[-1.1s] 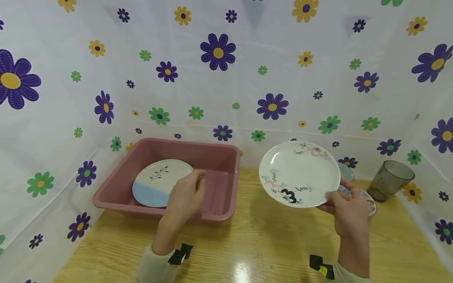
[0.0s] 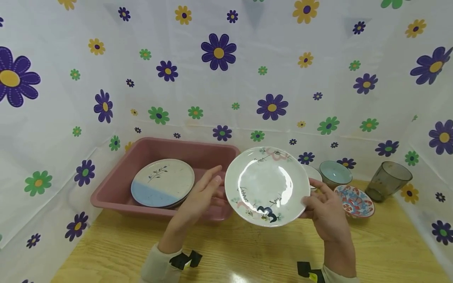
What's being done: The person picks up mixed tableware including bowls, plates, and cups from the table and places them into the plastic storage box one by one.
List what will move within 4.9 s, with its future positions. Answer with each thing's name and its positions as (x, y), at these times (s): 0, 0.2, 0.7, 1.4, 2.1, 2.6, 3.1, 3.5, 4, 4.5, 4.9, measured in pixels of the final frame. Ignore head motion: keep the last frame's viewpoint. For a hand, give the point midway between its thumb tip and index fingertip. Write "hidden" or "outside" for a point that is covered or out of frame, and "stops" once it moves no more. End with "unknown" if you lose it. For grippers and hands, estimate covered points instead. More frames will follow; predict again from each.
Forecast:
white floral plate: (268, 186) (262, 190) (262, 194) (262, 196) (247, 185) (228, 171) (206, 161) (190, 156) (179, 156) (166, 158) (166, 162)
left hand: (216, 170) (219, 174) (222, 180) (223, 184) (209, 177) (193, 170) (175, 164) (163, 163) (154, 164) (144, 166) (144, 168)
right hand: (292, 185) (288, 186) (288, 187) (288, 182) (272, 177) (252, 184) (233, 192) (227, 196) (220, 196) stops

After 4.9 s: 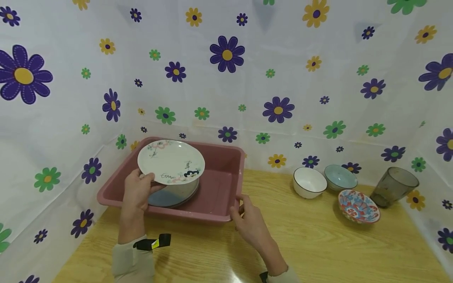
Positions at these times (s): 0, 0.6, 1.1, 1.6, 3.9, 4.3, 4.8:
white floral plate: (171, 162) (168, 167) (169, 171) (168, 172) (169, 181) stops
left hand: (150, 168) (150, 171) (148, 172) (149, 176) (144, 184) (140, 181) (144, 184)

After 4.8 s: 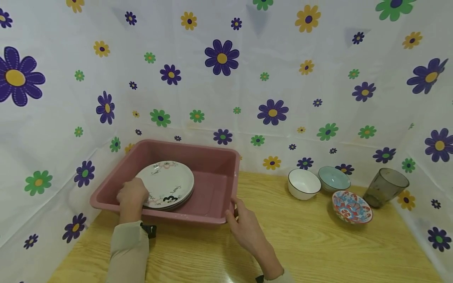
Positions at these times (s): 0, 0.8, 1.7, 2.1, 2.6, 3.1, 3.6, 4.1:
left hand: (138, 187) (141, 189) (141, 188) (139, 187) (142, 179) (153, 172) (172, 170) (196, 174)
right hand: (221, 200) (221, 200) (221, 200) (221, 200) (221, 200) (222, 201) (226, 202) (237, 201)

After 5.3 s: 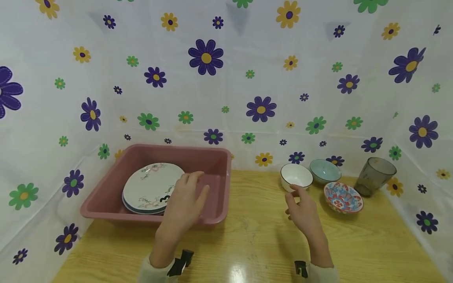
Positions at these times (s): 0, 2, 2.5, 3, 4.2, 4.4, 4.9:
right hand: (278, 185) (364, 202) unknown

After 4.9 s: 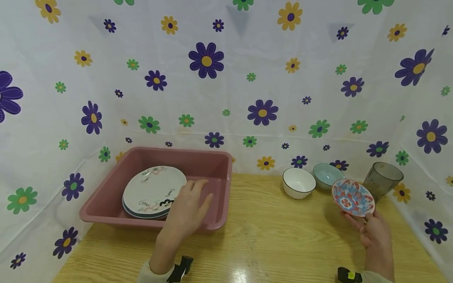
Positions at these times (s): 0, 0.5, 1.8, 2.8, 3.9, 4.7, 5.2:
red and blue patterned bowl: (353, 198) (350, 189) (303, 194) (274, 214) (270, 210) (260, 207) (254, 199)
left hand: (204, 186) (204, 186) (233, 196) (249, 194) (245, 193) (237, 192) (231, 186)
right hand: (352, 202) (348, 190) (309, 187) (280, 197) (280, 195) (273, 193) (269, 192)

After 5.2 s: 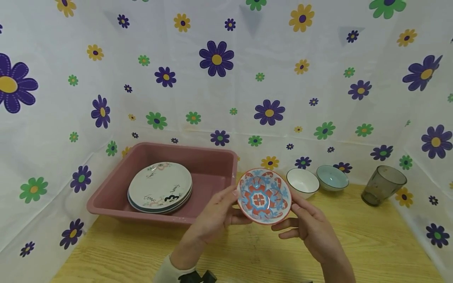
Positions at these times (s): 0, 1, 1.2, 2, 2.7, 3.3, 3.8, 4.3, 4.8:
red and blue patterned bowl: (264, 197) (224, 169) (221, 167) (220, 169) (220, 171) (217, 168) (213, 164) (211, 168) (210, 169)
left hand: (238, 184) (201, 166) (199, 165) (200, 166) (201, 167) (200, 165) (199, 160) (197, 165) (194, 162)
right hand: (276, 191) (243, 209) (236, 209) (220, 210) stops

